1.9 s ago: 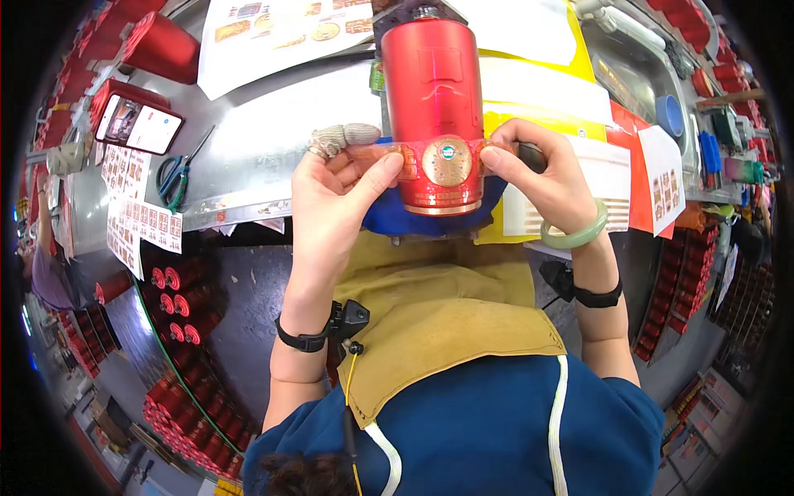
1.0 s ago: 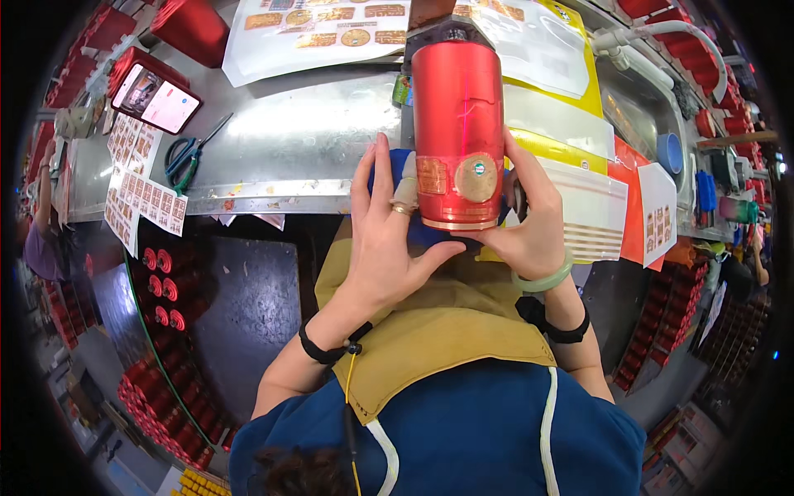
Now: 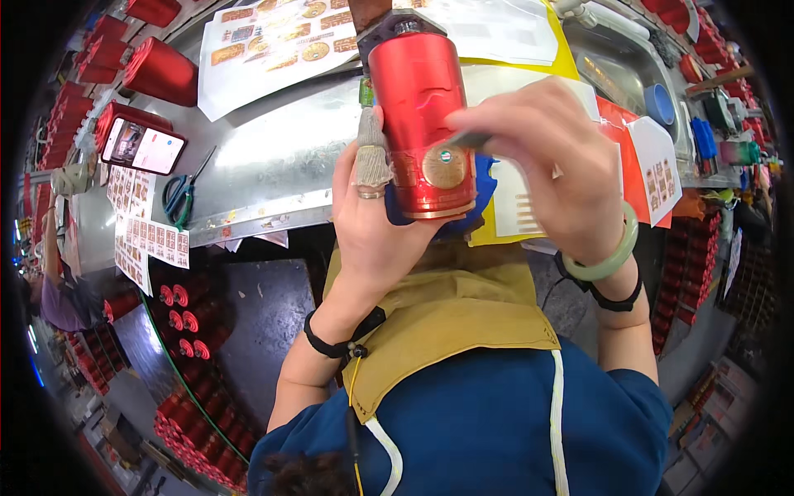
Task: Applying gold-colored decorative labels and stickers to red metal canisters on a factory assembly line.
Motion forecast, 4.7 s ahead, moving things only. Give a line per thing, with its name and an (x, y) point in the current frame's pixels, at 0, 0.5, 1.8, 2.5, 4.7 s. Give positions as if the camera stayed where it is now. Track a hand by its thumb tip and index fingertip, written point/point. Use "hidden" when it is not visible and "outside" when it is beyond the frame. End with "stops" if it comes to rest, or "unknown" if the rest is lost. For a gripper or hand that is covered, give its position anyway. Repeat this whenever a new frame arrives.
gold decorative label: (443, 165) (412, 167) (430, 167) stops
dark green scraper: (469, 139) (532, 132) (513, 179) (510, 174) (508, 173)
left hand: (454, 198)/(385, 112) (435, 202)/(374, 112) (415, 169)/(378, 105) stops
right hand: (505, 145)/(475, 126) (542, 115)/(521, 98) (477, 165)/(493, 158) stops

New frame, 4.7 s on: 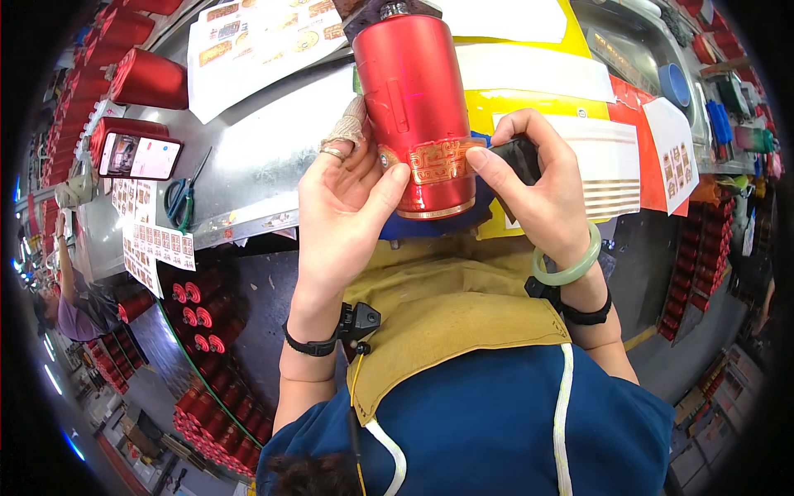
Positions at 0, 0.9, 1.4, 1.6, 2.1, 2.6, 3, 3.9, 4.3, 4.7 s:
gold decorative label: (428, 161) (429, 160) (428, 161) (425, 163) (424, 163) (419, 162) (403, 165) (416, 161) stops
dark green scraper: (514, 164) (511, 161) (510, 157) (509, 155) (485, 161) (470, 144) (457, 128) (498, 74) (528, 119) (502, 160)
left hand: (406, 163)/(375, 101) (410, 161)/(368, 98) (414, 160)/(370, 100) (409, 161)/(366, 100) (412, 158)/(366, 93) (288, 189)/(336, 114) (429, 200)/(348, 115) (455, 201)/(371, 103) unknown

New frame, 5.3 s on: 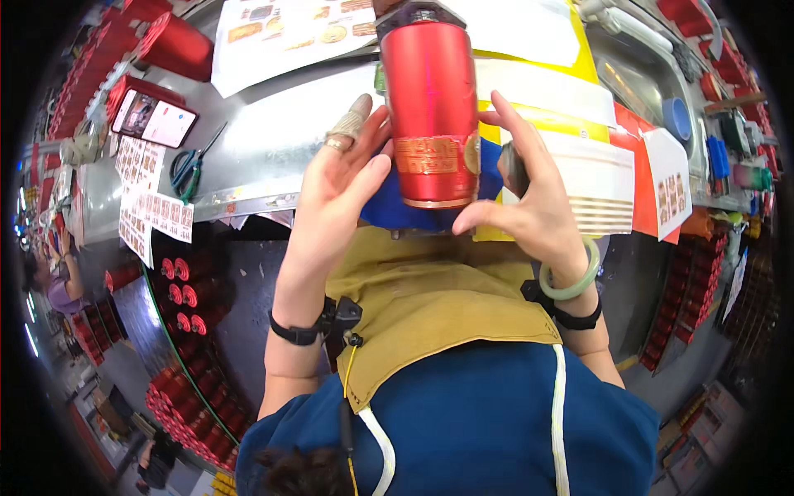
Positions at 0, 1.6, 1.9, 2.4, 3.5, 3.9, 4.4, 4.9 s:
dark green scraper: (512, 170) (511, 152) (509, 151) (511, 150) (506, 147) (502, 147) stops
right hand: (452, 221)/(491, 103) (465, 157)/(474, 101) (465, 157)/(471, 100) (463, 158)/(473, 102) (451, 155)/(471, 100) (448, 157)/(473, 98) (443, 154)/(470, 96) (437, 150)/(463, 100)

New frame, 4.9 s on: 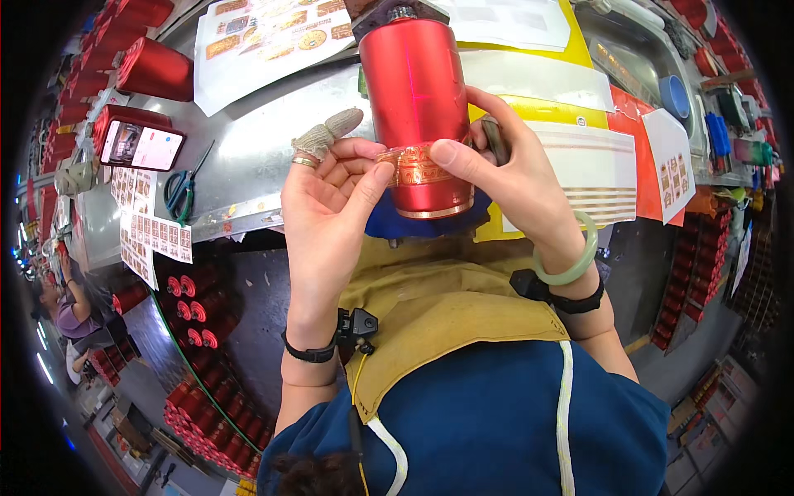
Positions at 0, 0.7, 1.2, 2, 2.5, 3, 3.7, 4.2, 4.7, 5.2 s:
gold decorative label: (421, 164) (421, 163) (445, 162) (444, 161) (442, 164) (429, 161) stops
dark green scraper: (494, 140) (495, 139) (515, 141) (503, 147) (503, 148) (454, 155) (474, 63) (483, 57) (506, 136) (491, 137)
left hand: (389, 166)/(358, 116) (389, 168)/(357, 114) (378, 151)/(380, 105) (419, 146)/(379, 91) (414, 147)/(377, 93) (469, 240)/(367, 128) (442, 200)/(362, 130) (420, 205)/(361, 128) (390, 160)/(371, 107) (378, 159)/(365, 108)
right hand: (428, 156)/(453, 97) (428, 159)/(453, 98) (465, 141)/(475, 98) (449, 161)/(463, 99) (449, 162)/(462, 101) (475, 147)/(447, 112) (479, 93)/(463, 61) (496, 82)/(478, 50) (457, 148)/(475, 84) (434, 159)/(467, 86)

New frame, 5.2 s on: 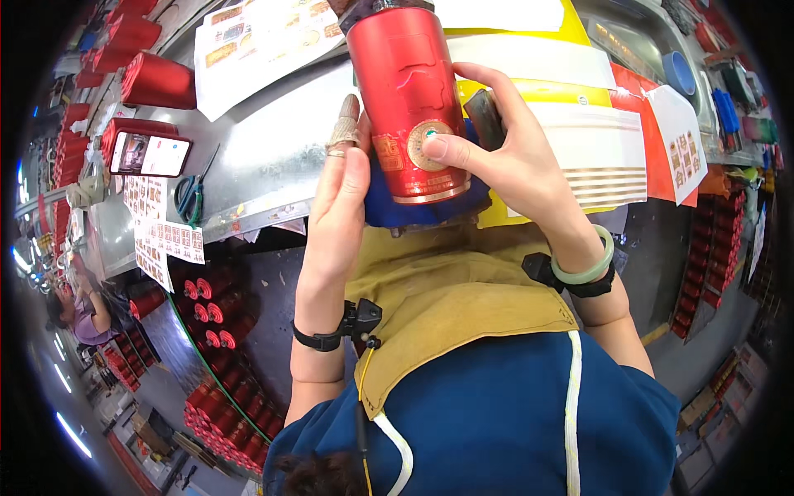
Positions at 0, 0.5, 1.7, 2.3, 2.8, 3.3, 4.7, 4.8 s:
gold decorative label: (426, 145) (429, 145) (422, 146) (424, 145) (396, 150) (392, 154) (415, 149) (410, 150)
dark green scraper: (485, 119) (495, 116) (482, 144) (516, 116) (420, 161) (401, 141) (519, 56) (501, 63)
left hand: (371, 149)/(358, 102) (432, 206)/(383, 134) (410, 198)/(400, 169) (452, 195)/(461, 140) (435, 188)/(366, 117) (431, 192)/(369, 123) (442, 181)/(438, 131) (440, 181)/(432, 129)
right hand: (427, 145)/(457, 71) (475, 98)/(469, 66) (490, 134)/(493, 103) (528, 101)/(522, 76) (458, 149)/(443, 140) (450, 169)/(435, 163) (520, 58)/(529, 29) (502, 66)/(506, 43)

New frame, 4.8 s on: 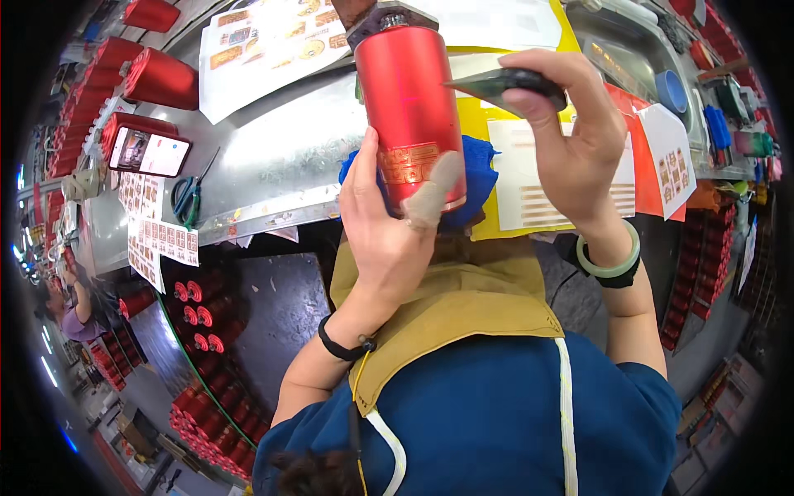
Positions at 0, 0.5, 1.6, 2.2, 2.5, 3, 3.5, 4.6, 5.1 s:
gold decorative label: (409, 164) (411, 165) (443, 157) (431, 158) (415, 162) (423, 161) (446, 156) (416, 162) (404, 162)
dark green scraper: (502, 86) (417, 139) (440, 103) (544, 64) (541, 75) (435, 142) hidden (505, 181) (511, 181)
left hand: (436, 194)/(433, 144) (429, 194)/(367, 126) (426, 198)/(375, 137) (426, 197)/(394, 141) (429, 195)/(452, 145) (426, 199)/(385, 156) (421, 201)/(378, 145) (406, 199)/(395, 180) (425, 206)/(444, 204)
right hand: (504, 88)/(509, 67) (459, 157)/(446, 154) (459, 104)/(448, 86) (542, 61)/(546, 36) (543, 66)/(551, 42) (475, 158)/(457, 147) (454, 244)/(430, 246) (513, 163)/(514, 146) (523, 171)/(524, 141)

